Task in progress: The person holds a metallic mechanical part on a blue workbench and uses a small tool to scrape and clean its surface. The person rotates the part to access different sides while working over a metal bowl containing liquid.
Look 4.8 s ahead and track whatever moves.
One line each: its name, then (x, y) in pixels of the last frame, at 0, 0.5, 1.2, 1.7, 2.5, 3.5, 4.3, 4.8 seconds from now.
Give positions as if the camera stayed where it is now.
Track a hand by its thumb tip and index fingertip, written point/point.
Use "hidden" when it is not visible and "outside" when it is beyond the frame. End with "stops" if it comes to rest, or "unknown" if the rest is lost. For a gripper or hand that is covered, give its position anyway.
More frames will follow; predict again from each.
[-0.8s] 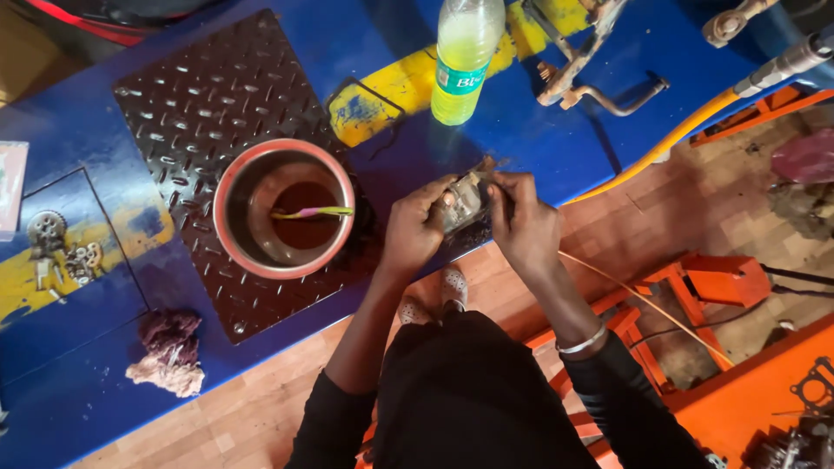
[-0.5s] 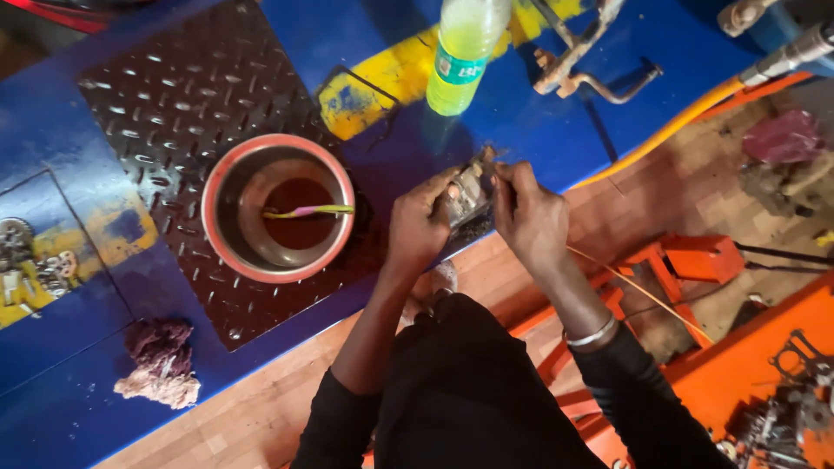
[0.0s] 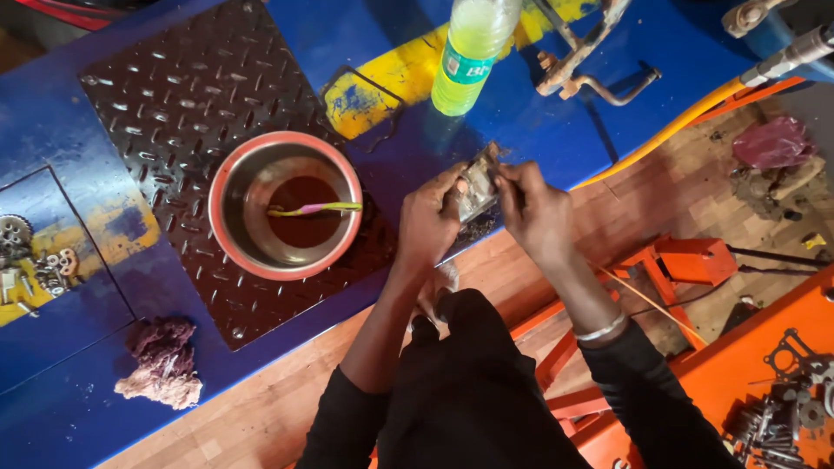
grey metal engine cover: (476, 190) (478, 189) (478, 189) (478, 187) (482, 189) (472, 210) (443, 205) (449, 209)
small flat scraper blade: (493, 167) (500, 164) (499, 157) (493, 162) (497, 166) (500, 175) (513, 177) (521, 178)
left hand: (459, 184)/(462, 163) (459, 187)/(464, 164) (461, 187)/(465, 165) (464, 183)/(466, 162) (468, 181)/(468, 161) (444, 222)/(453, 202) (433, 231)/(418, 197) (410, 228)/(412, 213)
right hand: (499, 177)/(510, 171) (507, 172)/(515, 168) (505, 164)/(515, 163) (501, 166)/(511, 163) (504, 178)/(516, 176) (502, 187)/(512, 187) (453, 224)/(462, 221) (527, 191)/(539, 176)

